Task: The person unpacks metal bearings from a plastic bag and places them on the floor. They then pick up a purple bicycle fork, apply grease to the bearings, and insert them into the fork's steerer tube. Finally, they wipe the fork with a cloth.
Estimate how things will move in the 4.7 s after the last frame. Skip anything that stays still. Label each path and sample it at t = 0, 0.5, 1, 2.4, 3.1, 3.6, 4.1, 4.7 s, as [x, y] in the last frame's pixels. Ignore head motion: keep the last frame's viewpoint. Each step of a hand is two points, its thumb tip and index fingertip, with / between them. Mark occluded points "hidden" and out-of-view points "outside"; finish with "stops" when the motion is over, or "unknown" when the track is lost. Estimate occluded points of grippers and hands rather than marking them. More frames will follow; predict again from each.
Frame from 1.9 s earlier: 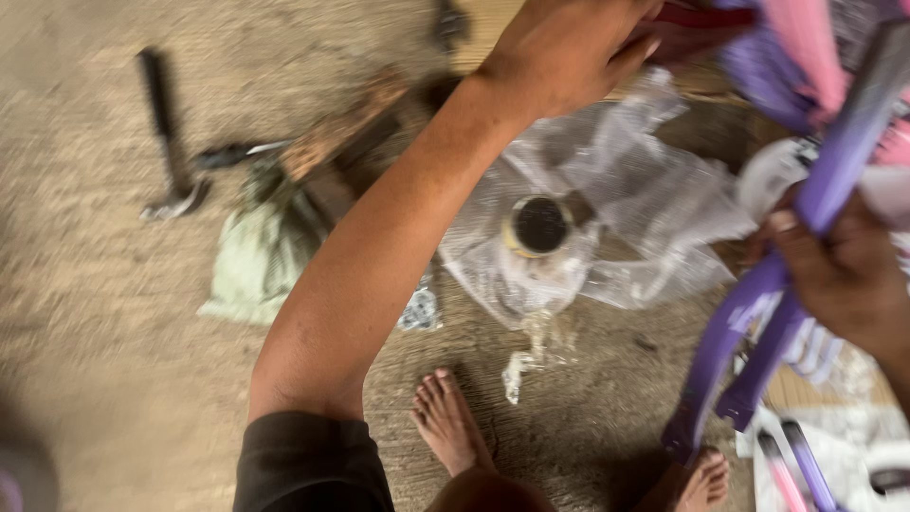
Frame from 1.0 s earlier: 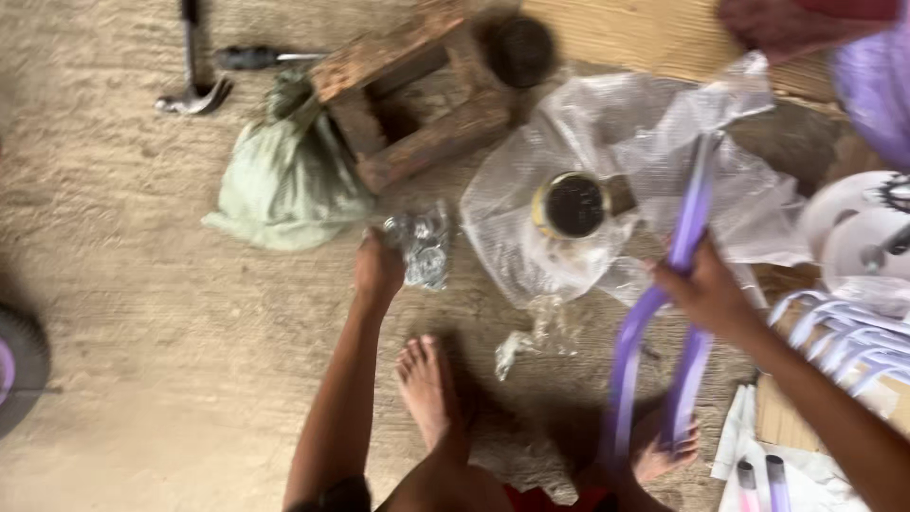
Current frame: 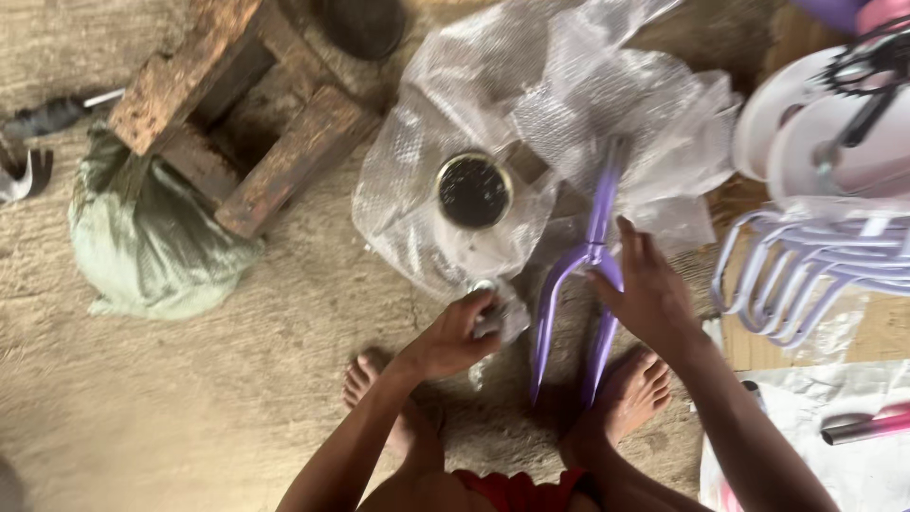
clear plastic parts bag: [498, 310] [497, 294] [500, 301] [446, 304] [465, 292] [462, 287] [470, 286] [453, 291]
left hand: [497, 338]/[497, 324] [495, 303]/[495, 295] [512, 339]/[512, 322] [424, 229]/[418, 237] [454, 242]/[427, 225] [440, 273]/[404, 232] [460, 292]/[421, 241] [402, 263]/[403, 224]
right hand: [583, 269]/[619, 215] [508, 313]/[518, 299] [508, 340]/[510, 323] [431, 318]/[434, 309] [473, 307]/[475, 301] [484, 310]/[482, 293] [480, 304]/[478, 291] [475, 318]/[478, 312]

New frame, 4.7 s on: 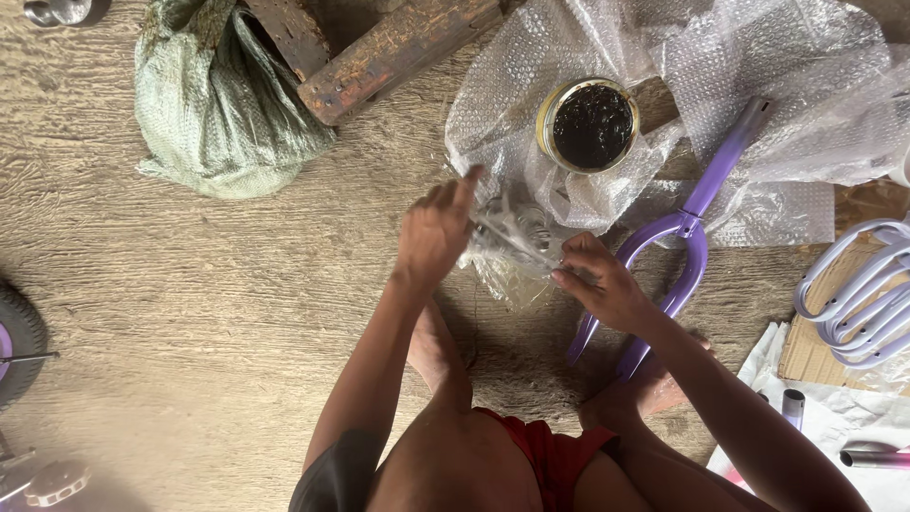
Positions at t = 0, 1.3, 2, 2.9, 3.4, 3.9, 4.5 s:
clear plastic parts bag: [512, 235] [518, 235] [529, 239] [521, 233] [522, 231] [521, 230] [531, 229]
small plastic packet of bearings: hidden hidden hidden [462, 275] [434, 231] stops
left hand: [464, 194]/[480, 150] [486, 222]/[507, 195] [514, 273]/[518, 235] [468, 276]/[470, 269] [412, 235]/[389, 210] [486, 219]/[505, 209] [509, 227]/[514, 211]
right hand: [537, 267]/[539, 262] [530, 272]/[523, 208] [558, 273]/[543, 224] [574, 271]/[559, 231] [581, 250]/[569, 224] [561, 259]/[559, 233] [569, 245]/[569, 222]

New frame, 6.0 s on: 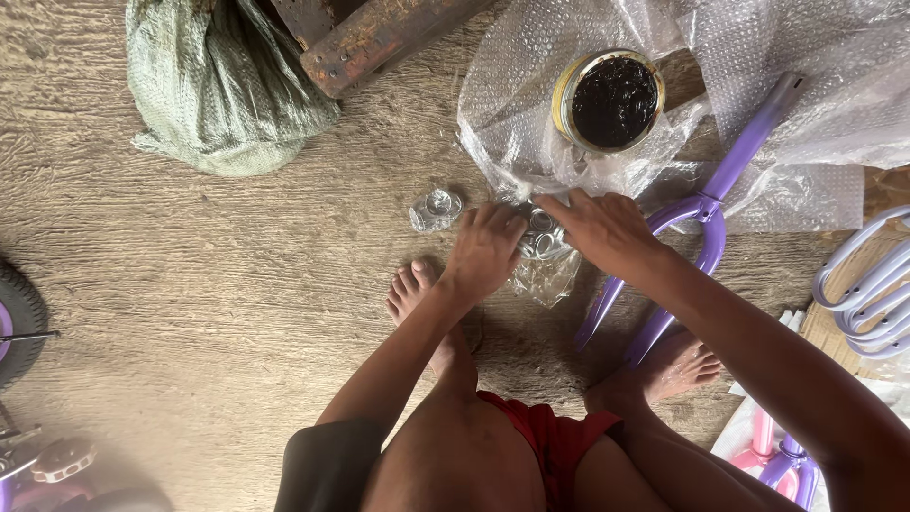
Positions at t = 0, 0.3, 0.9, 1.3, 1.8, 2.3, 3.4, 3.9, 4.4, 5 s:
clear plastic parts bag: [537, 228] [527, 232] [525, 238] [537, 237] [537, 237] [537, 237] [519, 237] [539, 238] [539, 238] [533, 217]
silver bearing cup: hidden [498, 238] [480, 282] [498, 312] [499, 310] [491, 317] hidden hidden hidden hidden
silver bearing cup: hidden hidden hidden [545, 317] [508, 334] stops
left hand: [525, 232]/[531, 210] [515, 234]/[514, 216] [490, 280]/[498, 261] [501, 316]/[499, 296] [495, 311]/[515, 270] [485, 309]/[489, 302] [522, 329]/[539, 318] [531, 337]/[542, 317] [514, 326]/[523, 286] [510, 224]/[524, 199]
right hand: [568, 225]/[529, 186] [558, 219]/[534, 201] [558, 257]/[544, 237] [559, 322]/[554, 295] [540, 325]/[525, 294] [546, 324]/[535, 303] [550, 241]/[526, 214] [553, 301]/[551, 288] [540, 331]/[531, 313] [580, 230]/[545, 199]

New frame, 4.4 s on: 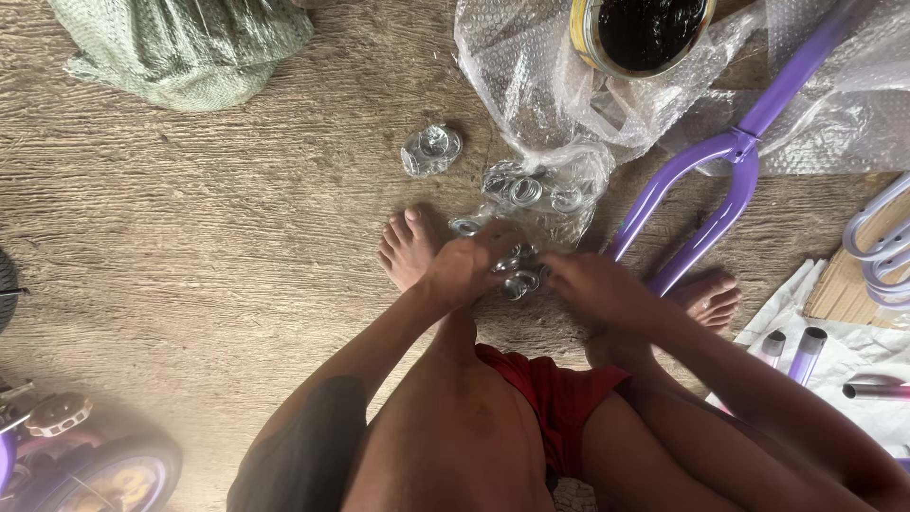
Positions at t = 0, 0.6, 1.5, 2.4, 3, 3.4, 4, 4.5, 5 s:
clear plastic parts bag: [546, 182] [539, 158] [527, 165] [548, 173] [539, 163] [546, 170] [548, 180] [557, 181] [589, 184]
silver bearing ring: hidden hidden hidden [588, 243] hidden hidden [581, 198] [601, 200] [576, 283]
silver bearing cup: hidden hidden hidden hidden [473, 171] [463, 197] [502, 236] stops
left hand: [515, 276]/[526, 234] [514, 166]/[530, 137] [520, 200]/[503, 144] [508, 192]/[527, 169] [477, 160]/[488, 161] [462, 186]/[465, 183] [486, 199]/[501, 197] [510, 221]/[525, 188] [531, 208]/[524, 201]
right hand: [543, 282]/[533, 263] [592, 173]/[554, 137] [535, 186]/[524, 160] [576, 226]/[550, 221] [582, 180]/[574, 168] [592, 196]/[592, 177] [560, 201]/[583, 180] [576, 212]/[585, 196] [580, 297]/[576, 289]

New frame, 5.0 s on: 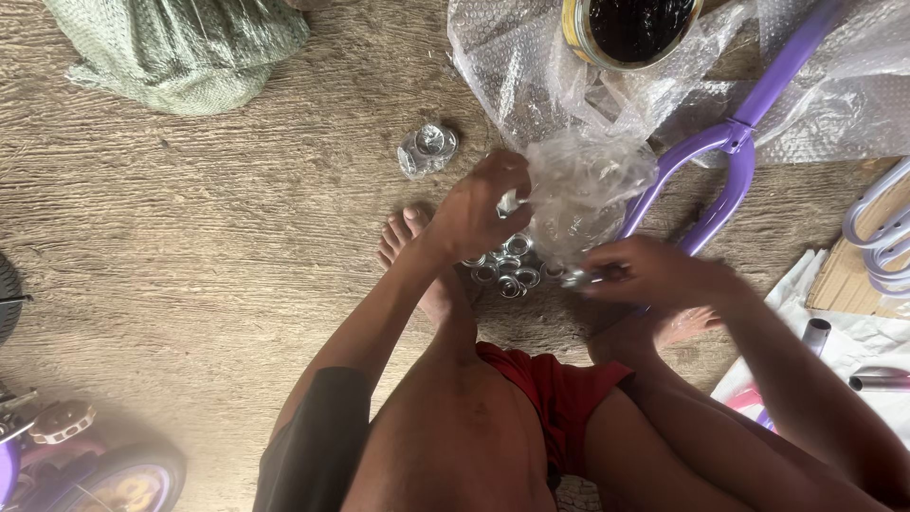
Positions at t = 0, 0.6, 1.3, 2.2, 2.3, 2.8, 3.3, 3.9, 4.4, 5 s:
purple bicycle fork: [737, 132] [737, 132] [737, 132] [737, 132] [737, 132] [737, 132] [731, 138] [760, 156] [801, 216] [825, 230]
clear plastic parts bag: [586, 178] [398, 230] [498, 243] [306, 232] [301, 237] [316, 276] [316, 276] [316, 276] hidden hidden
crumpled clear plastic wrapper: [569, 232] [571, 198] [566, 274] [398, 286] [385, 287] [327, 291] [327, 291] [327, 291] hidden hidden
black metal ring: hidden hidden hidden [598, 196] [599, 196] [641, 209] [733, 173] outside outside outside
left hand: [529, 205]/[522, 198] [372, 155]/[388, 153] [512, 200]/[499, 170] [310, 227]/[288, 215] [329, 239]/[280, 210] [310, 225]/[259, 246] [649, 218]/[651, 140] [647, 206]/[655, 193] [652, 227]/[659, 215] [651, 238]/[662, 219]
right hand: [580, 293]/[576, 285] [570, 250]/[575, 224] [603, 249]/[624, 263] [628, 198]/[592, 167] [625, 202]/[593, 168] [639, 205]/[619, 192] [754, 180]/[749, 167] outside outside outside

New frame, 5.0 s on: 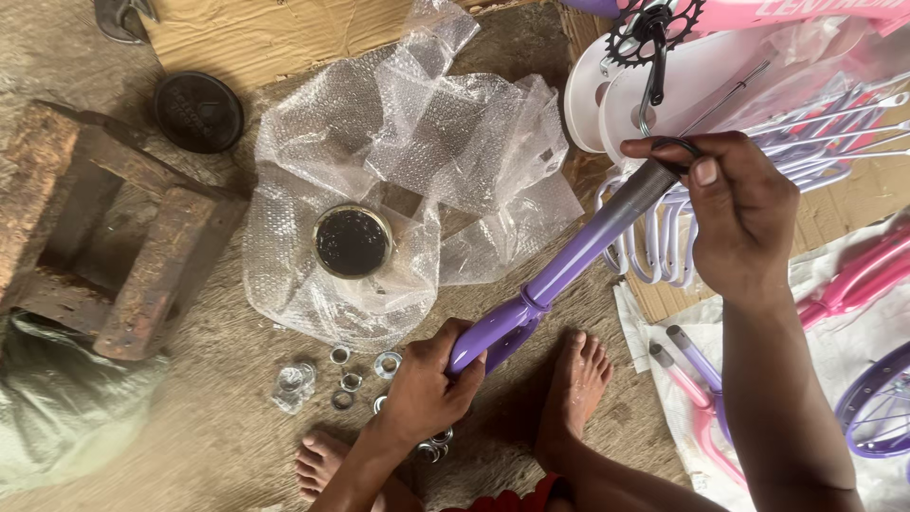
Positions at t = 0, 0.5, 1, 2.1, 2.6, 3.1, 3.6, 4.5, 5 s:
purple bicycle fork: [530, 304] [511, 302] [529, 273] [514, 267] [601, 220] [543, 195] [218, 183] [42, 241] hidden
small plastic packet of bearings: [293, 385] [293, 385] [293, 385] [293, 385] [293, 385] [293, 385] [339, 356] [425, 301] [605, 232]
black metal ring: [674, 152] [619, 176] [646, 147] [700, 121] [687, 112] [535, 177] hidden hidden hidden
left hand: [480, 355]/[477, 338] [460, 351]/[459, 337] [472, 334]/[466, 319] [454, 325]/[441, 295] [509, 290]/[502, 269] [480, 266]/[476, 261] [270, 263]/[252, 262] [188, 311]/[167, 311] unknown
right hand: [706, 160]/[672, 150] [642, 204]/[631, 139] [671, 182]/[658, 130] [773, 138]/[708, 33] [755, 134]/outside [577, 194]/[530, 53] [422, 336]/[416, 320] [456, 309]/[443, 291] [588, 240]/[567, 229]

